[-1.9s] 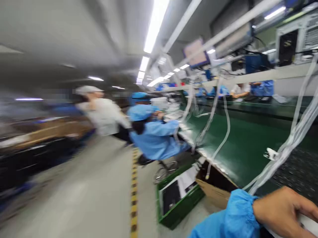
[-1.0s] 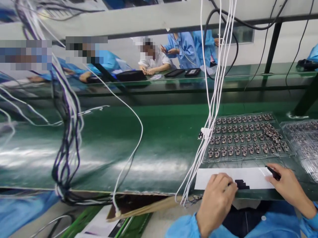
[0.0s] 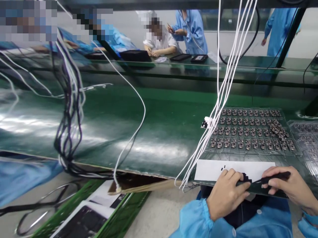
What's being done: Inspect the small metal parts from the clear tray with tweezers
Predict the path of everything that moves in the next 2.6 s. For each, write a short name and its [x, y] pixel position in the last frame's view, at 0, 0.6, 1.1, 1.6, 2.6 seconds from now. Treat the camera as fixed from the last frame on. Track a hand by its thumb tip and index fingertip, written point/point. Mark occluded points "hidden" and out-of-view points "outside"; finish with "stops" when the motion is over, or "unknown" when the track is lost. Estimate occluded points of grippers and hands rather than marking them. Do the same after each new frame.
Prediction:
black tweezers: [272, 178] [297, 174] [277, 173] [266, 171] [267, 172]
left hand: [249, 194]/[251, 184] [246, 205]/[249, 187] [251, 194]/[251, 182] stops
right hand: [270, 184]/[268, 181] [288, 176]/[288, 176] [270, 176]/[268, 174] [259, 174]/[261, 174] [260, 173]/[262, 174]

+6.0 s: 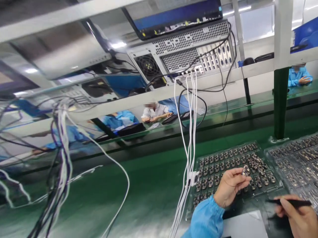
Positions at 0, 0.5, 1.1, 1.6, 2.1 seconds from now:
black tweezers: [289, 202] [267, 181] [264, 182] [262, 182] [262, 183]
small metal part: [245, 171] [249, 182] stops
left hand: [247, 177]/[243, 171] [250, 189]/[247, 181] [248, 187]/[246, 181] stops
right hand: [281, 202]/[277, 200] [260, 179]/[261, 180] [257, 181]/[258, 181] [255, 180]/[256, 182] [254, 182]/[255, 183]

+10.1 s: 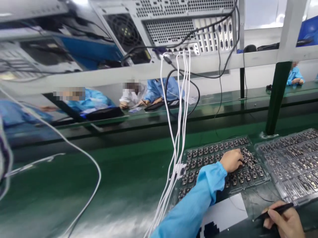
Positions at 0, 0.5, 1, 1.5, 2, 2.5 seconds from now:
black tweezers: [274, 212] [275, 209] [276, 206] [262, 184] stops
small metal part: hidden hidden [242, 153] [243, 186] stops
left hand: [242, 163]/[244, 162] [245, 157]/[249, 152] [246, 157]/[243, 154] [246, 191]/[242, 187] [247, 190]/[242, 190] [247, 189]/[243, 190]

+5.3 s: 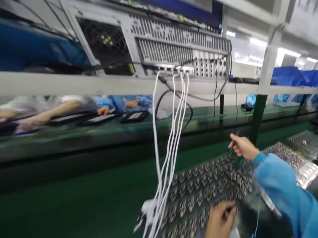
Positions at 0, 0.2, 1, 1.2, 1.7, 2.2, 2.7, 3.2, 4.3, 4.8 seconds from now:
black tweezers: [234, 142] [269, 173] outside outside outside outside outside outside [269, 229] [266, 222]
left hand: [238, 202]/[238, 202] [235, 204]/[237, 202] outside outside outside outside outside outside [230, 193]/[232, 194] [232, 178]/[236, 178]
right hand: [233, 134]/[232, 145] [261, 171]/[258, 177] outside outside outside outside outside outside [261, 234]/outside unknown

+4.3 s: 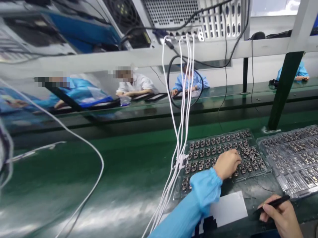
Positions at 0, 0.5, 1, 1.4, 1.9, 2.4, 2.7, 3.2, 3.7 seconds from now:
black tweezers: [273, 204] [271, 197] [268, 191] [267, 185] [268, 184] [262, 180] [261, 180] [260, 181] [259, 183]
small metal part: hidden hidden [237, 163] [233, 160] [230, 163] [244, 184] [245, 185] [245, 186] [243, 188]
small metal part: hidden hidden [239, 170] [235, 187] [235, 187] hidden hidden hidden hidden
left hand: [238, 163]/[240, 165] [244, 152]/[247, 152] [240, 165]/[236, 166] [232, 163]/[233, 156] [228, 166]/[228, 164] [247, 188]/[244, 182] [247, 189]/[245, 185] [248, 189]/[246, 186] [247, 186]/[244, 189]

